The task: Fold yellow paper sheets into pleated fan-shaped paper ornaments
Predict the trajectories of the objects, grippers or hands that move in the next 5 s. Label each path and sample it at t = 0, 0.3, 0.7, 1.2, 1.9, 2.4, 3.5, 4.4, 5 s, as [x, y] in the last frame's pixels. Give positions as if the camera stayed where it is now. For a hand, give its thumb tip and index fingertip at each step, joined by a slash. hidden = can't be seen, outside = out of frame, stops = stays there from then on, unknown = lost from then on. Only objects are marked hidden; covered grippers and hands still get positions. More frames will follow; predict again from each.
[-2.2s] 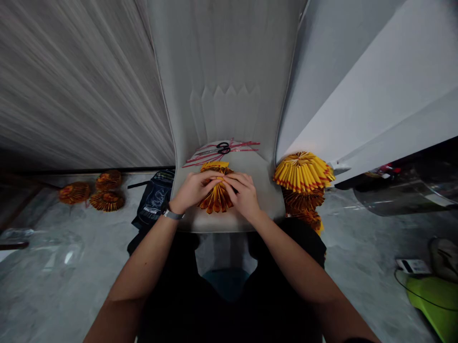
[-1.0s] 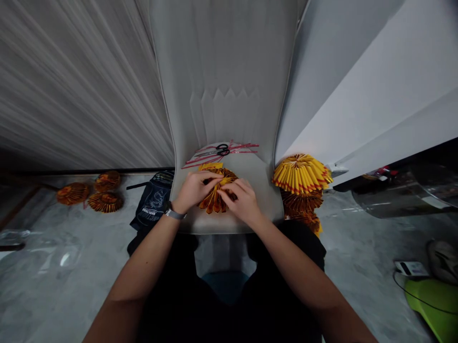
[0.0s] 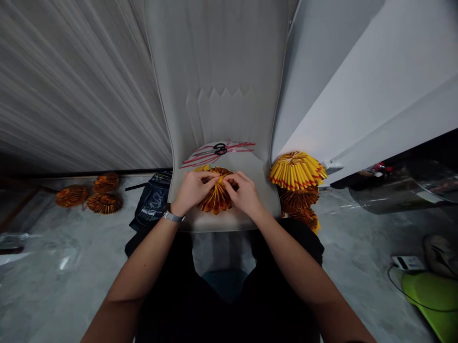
right hand: [226, 181]/[223, 182] [222, 186]/[219, 186] [224, 182]/[222, 184] [223, 179]/[220, 180] [220, 179]/[224, 178] [219, 186]/[218, 188] [219, 179]/[220, 180] [221, 180]/[221, 182] [223, 180]/[226, 170]

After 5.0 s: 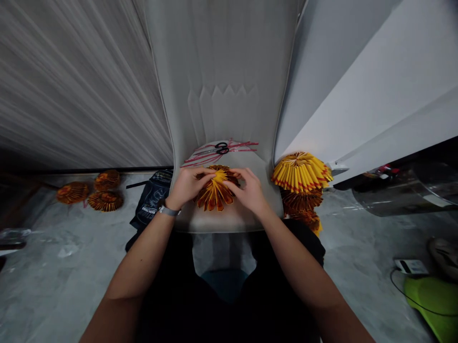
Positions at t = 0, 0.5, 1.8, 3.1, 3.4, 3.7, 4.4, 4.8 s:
yellow pleated paper ornament: [216, 189] [213, 177] [216, 188] stops
left hand: [216, 175]/[217, 172] [197, 159]/[197, 157] [217, 172]/[219, 170] [222, 176]/[222, 173] [221, 177]/[222, 173] [221, 177]/[221, 173] [225, 176]/[224, 173] [224, 174]/[221, 172]
right hand: [225, 181]/[228, 171] [232, 187]/[235, 169] [227, 178]/[227, 180] [223, 176]/[224, 173] [224, 178]/[217, 173] [226, 177]/[218, 173] [226, 175]/[224, 177] [223, 176]/[219, 171]

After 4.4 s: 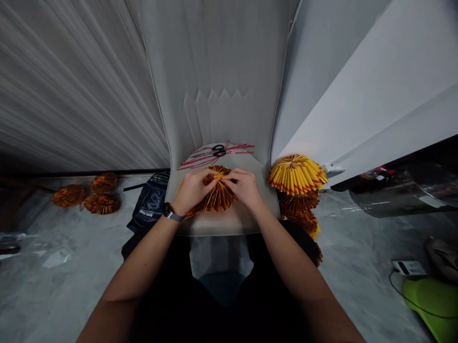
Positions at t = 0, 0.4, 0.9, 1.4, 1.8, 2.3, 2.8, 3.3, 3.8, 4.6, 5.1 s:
right hand: [222, 178]/[220, 180] [219, 179]/[215, 174] [223, 183]/[219, 182] [228, 190]/[222, 186] [223, 179]/[219, 181] [222, 177]/[220, 179] [223, 178]/[223, 179] [226, 190]/[223, 186] [220, 179]/[217, 179] [219, 179]/[217, 178] [227, 194]/[223, 188]

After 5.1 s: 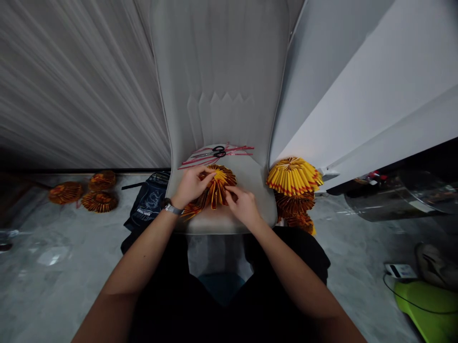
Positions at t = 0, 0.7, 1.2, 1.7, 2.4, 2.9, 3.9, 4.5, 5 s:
right hand: [226, 193]/[223, 187] [225, 180]/[222, 179] [223, 177]/[220, 177] [220, 179]/[217, 173] [222, 193]/[225, 185] [223, 181]/[220, 180] [219, 197]/[219, 197] [223, 181]/[223, 182] [216, 206]/[215, 197]

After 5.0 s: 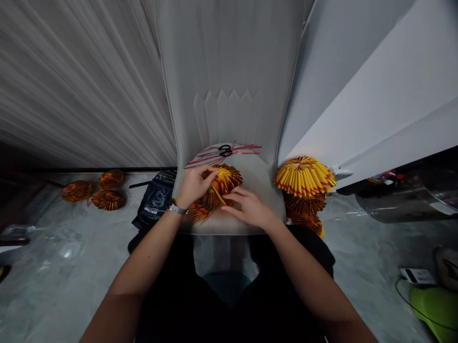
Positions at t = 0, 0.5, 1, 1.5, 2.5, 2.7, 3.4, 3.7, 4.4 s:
left hand: [219, 172]/[219, 172] [223, 173]/[223, 173] [221, 173]/[221, 173] [222, 173]/[223, 173] [219, 174]/[221, 173] [220, 174]/[222, 173] [226, 180]/[224, 174] [224, 178]/[223, 175] [218, 172]/[218, 171]
right hand: [224, 207]/[222, 198] [236, 195]/[232, 187] [235, 198]/[229, 190] [236, 190]/[230, 187] [227, 178]/[225, 179] [228, 177]/[227, 179] [227, 177]/[224, 176] [227, 177]/[222, 178] [229, 194]/[227, 188]

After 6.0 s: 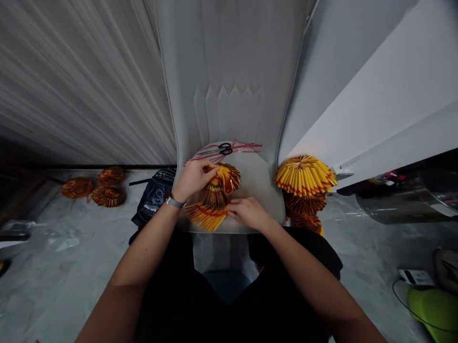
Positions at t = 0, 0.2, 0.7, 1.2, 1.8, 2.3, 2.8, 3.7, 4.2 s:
left hand: [219, 168]/[219, 170] [215, 166]/[215, 167] [212, 165]/[212, 167] [215, 166]/[215, 169] [217, 170]/[218, 171] [215, 168]/[217, 174] [221, 171]/[221, 174] [222, 173]/[222, 175] [223, 186]/[229, 186]
right hand: [227, 212]/[226, 213] [228, 194]/[228, 194] [213, 198]/[215, 197] [225, 178]/[225, 179] [224, 171]/[224, 171] [223, 173]/[219, 168] [219, 175]/[221, 168] [227, 173]/[227, 176] [226, 183]/[223, 177]

